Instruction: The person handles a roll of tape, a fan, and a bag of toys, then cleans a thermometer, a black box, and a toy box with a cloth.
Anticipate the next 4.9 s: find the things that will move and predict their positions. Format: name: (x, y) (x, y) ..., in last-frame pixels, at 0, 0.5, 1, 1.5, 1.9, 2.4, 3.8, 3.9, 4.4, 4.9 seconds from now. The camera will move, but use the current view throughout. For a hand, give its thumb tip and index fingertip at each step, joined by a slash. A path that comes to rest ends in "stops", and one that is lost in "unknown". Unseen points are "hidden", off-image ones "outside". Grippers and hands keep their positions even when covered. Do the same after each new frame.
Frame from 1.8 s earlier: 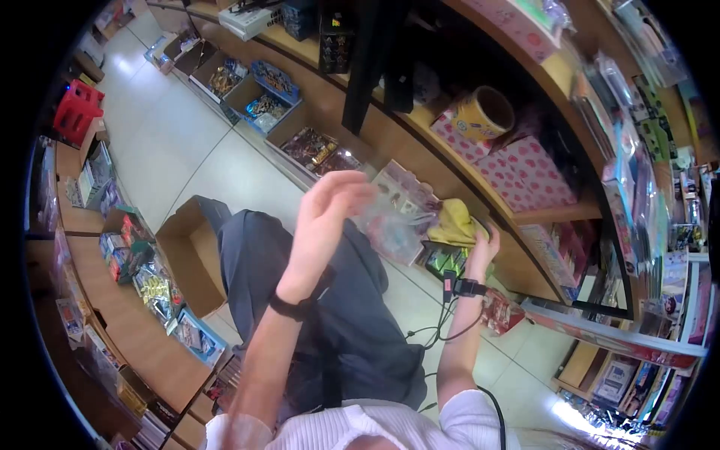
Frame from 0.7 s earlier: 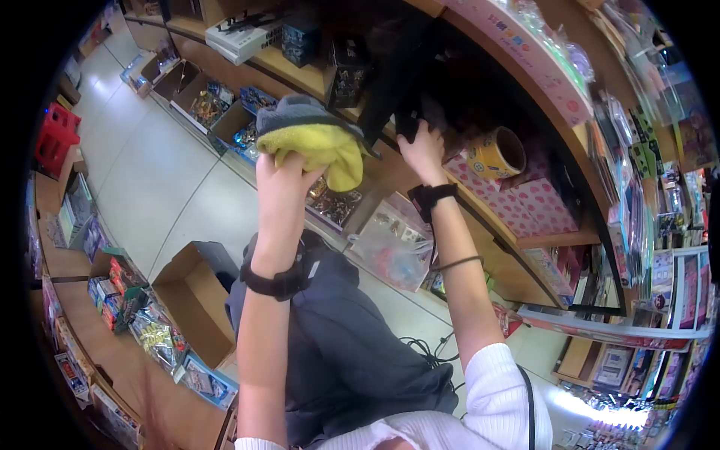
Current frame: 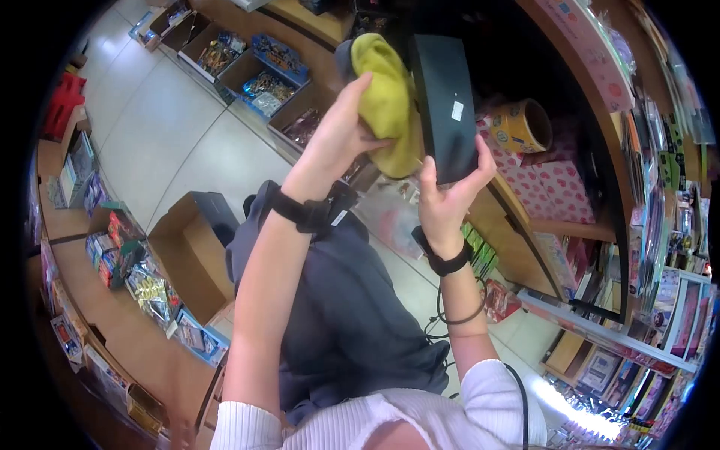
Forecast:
yellow and grey cloth: (384, 101) (370, 38) (482, 58) (356, 90) (370, 54) (400, 35) (386, 70) (383, 79) (387, 192) (374, 181)
long black box: (443, 107) (376, 111) (356, 108) (333, 143) (344, 130) (325, 94) (314, 80) (310, 84) (299, 85) (402, 83)
left hand: (365, 74)/(385, 80) (337, 62)/(391, 75) (319, 58)/(385, 77) (282, 63)/(340, 58) (310, 62)/(358, 62) (294, 47)/(336, 57) (262, 47)/(324, 34) (261, 47)/(317, 38) (253, 49)/(309, 44) (397, 110)/(387, 53)
right hand: (427, 158)/(479, 135) (430, 92)/(447, 69) (484, 41)/(493, 28) (365, 136)/(321, 123) (370, 86)/(319, 61) outside (336, 20)/outside (315, 39)/(284, 16) (393, 185)/(363, 187) (445, 86)/(446, 71)

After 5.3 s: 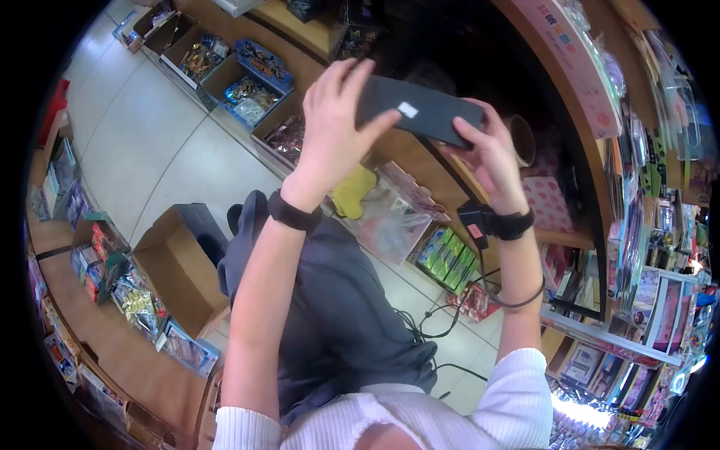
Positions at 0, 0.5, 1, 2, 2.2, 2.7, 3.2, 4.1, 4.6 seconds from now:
long black box: (419, 110) (400, 92) (412, 91) (412, 94) (414, 92) (458, 74) hidden hidden hidden
small brown box: hidden hidden hidden (474, 79) (479, 123) (515, 229) (512, 241) (507, 239) (507, 230)
left hand: (390, 110)/(372, 61) (383, 93)/(369, 79) (396, 88)/(382, 78) (398, 92)/(382, 79) (402, 96)/(386, 82) (457, 81)/(443, 64) (484, 78)/(477, 66) (472, 89)/(470, 86) (470, 96)/(466, 95)
right hand: (458, 115)/(461, 100) (504, 94)/(506, 88) (474, 80)/(473, 77) (481, 108)/(465, 88) (485, 174)/(472, 151) (515, 268)/(518, 246) (521, 272)/(520, 256) (519, 271)/(517, 254) (519, 263)/(517, 246)

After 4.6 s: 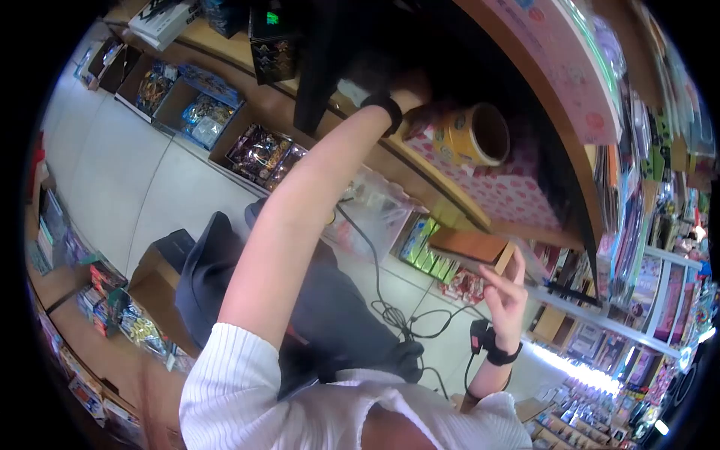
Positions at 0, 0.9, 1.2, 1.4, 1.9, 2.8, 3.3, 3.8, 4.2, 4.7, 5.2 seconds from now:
yellow and grey cloth: (291, 215) (291, 215) (291, 215) (291, 215) (291, 215) (291, 215) (291, 215) (291, 215) (291, 215) (291, 215) (309, 209)
small brown box: (470, 247) (347, 148) (358, 125) (336, 142) (407, 73) hidden hidden hidden hidden hidden hidden
white fan in plastic wrap: (362, 81) (362, 81) (362, 81) (362, 81) (362, 81) (362, 81) (362, 81) (388, 94) (365, 156) (302, 113) (297, 120)
left hand: (428, 80)/(425, 79) (328, 177)/(319, 123) (320, 142)/(304, 96) (316, 152)/(307, 114) (299, 136)/(295, 103) (272, 138)/(273, 113) (278, 136)/(278, 114) (282, 135)/(282, 114) (307, 137)/(311, 117) (271, 121)/(266, 102) (261, 119)/(263, 95)
right hand: (485, 286)/(482, 267) (372, 150)/(413, 110) (419, 134)/(433, 107) (371, 164)/(368, 108) (405, 84)/(412, 54) (426, 61)/(432, 56) (358, 95)/(340, 105) (392, 111)/(383, 120) (450, 172)/(435, 151) (330, 182)/(337, 177) (328, 174)/(337, 158)

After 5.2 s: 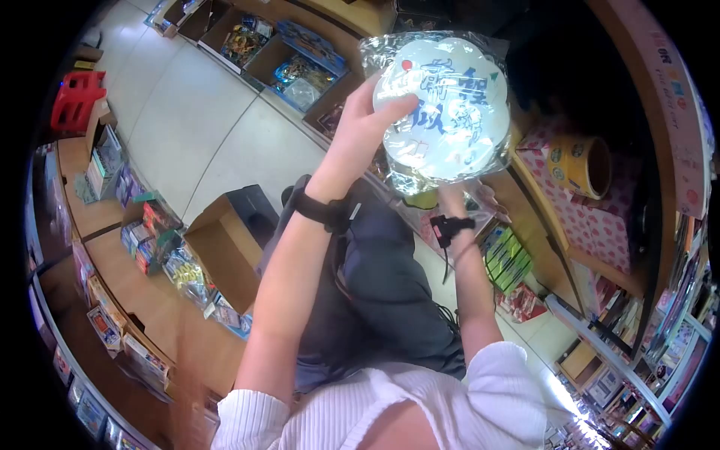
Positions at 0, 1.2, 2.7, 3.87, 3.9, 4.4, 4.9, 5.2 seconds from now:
yellow and grey cloth: (421, 197) (539, 288) hidden hidden hidden hidden hidden hidden
white fan in plastic wrap: (443, 108) (535, 331) outside (607, 442) (610, 438) (658, 383) (694, 319) (703, 287)
left hand: (413, 97)/(410, 72) (521, 404)/(536, 357) outside (621, 438)/(625, 433) (623, 435)/(627, 430) (666, 381)/(669, 375) (699, 323)/(699, 319) unknown
right hand: (433, 164)/(444, 150) (522, 243)/(528, 232) outside outside (606, 449)/(606, 447) (658, 393)/(660, 389) (695, 329)/(697, 326) unknown

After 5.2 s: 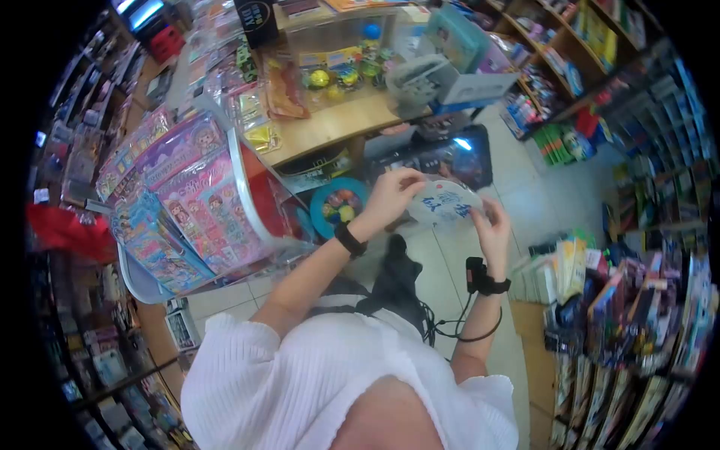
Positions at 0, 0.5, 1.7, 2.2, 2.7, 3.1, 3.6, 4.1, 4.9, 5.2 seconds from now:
white fan in plastic wrap: (446, 204) (441, 85) (414, 72) (407, 75) (407, 75) hidden hidden hidden hidden hidden
left hand: (424, 184)/(424, 178) (426, 68)/(421, 66) (404, 88)/(384, 86) (325, 231)/(319, 228) (251, 391)/(245, 386) (211, 406)/(209, 402) (155, 400)/(156, 396) (98, 319)/(99, 316) (104, 189)/(107, 188) (106, 153)/(110, 150)
right hand: (474, 208)/(477, 197) (474, 76)/(469, 70) (441, 60)/(439, 50) (376, 133)/(372, 127) (250, 359)/(247, 354) (183, 374)/(171, 368) (118, 318)/(110, 309) (120, 256)/(120, 245) (131, 143)/(135, 139) (134, 117)/(139, 114)

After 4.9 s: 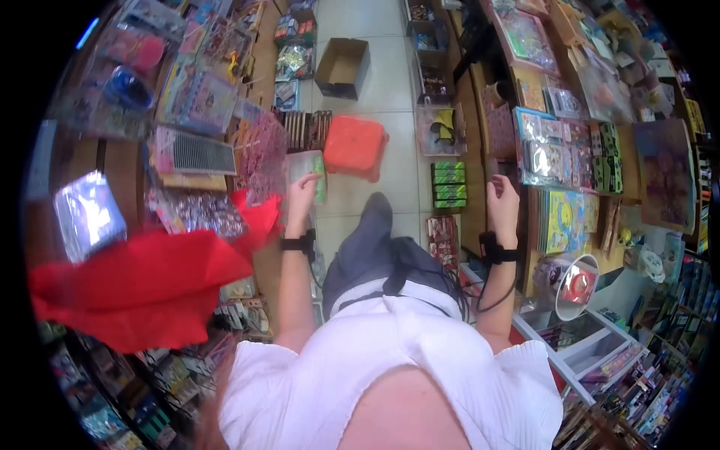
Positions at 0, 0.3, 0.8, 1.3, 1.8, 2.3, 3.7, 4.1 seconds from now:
stack of wrapped sticker packs: (541, 157) (541, 157) (541, 157) (541, 157) (541, 157) (541, 157) (558, 160) (556, 166)
left hand: (312, 175)/(307, 166) (333, 100)/(332, 94) (395, 19)/(389, 18) outside outside outside (546, 137)/(552, 142) (550, 147)/(560, 147)
right hand: (491, 180)/(495, 175) (505, 132)/(507, 130) (510, 66)/(511, 65) (494, 47)/(494, 48) (561, 124)/(561, 134) (487, 193)/(482, 200) (567, 176)/(574, 185) (550, 173)/(560, 177)

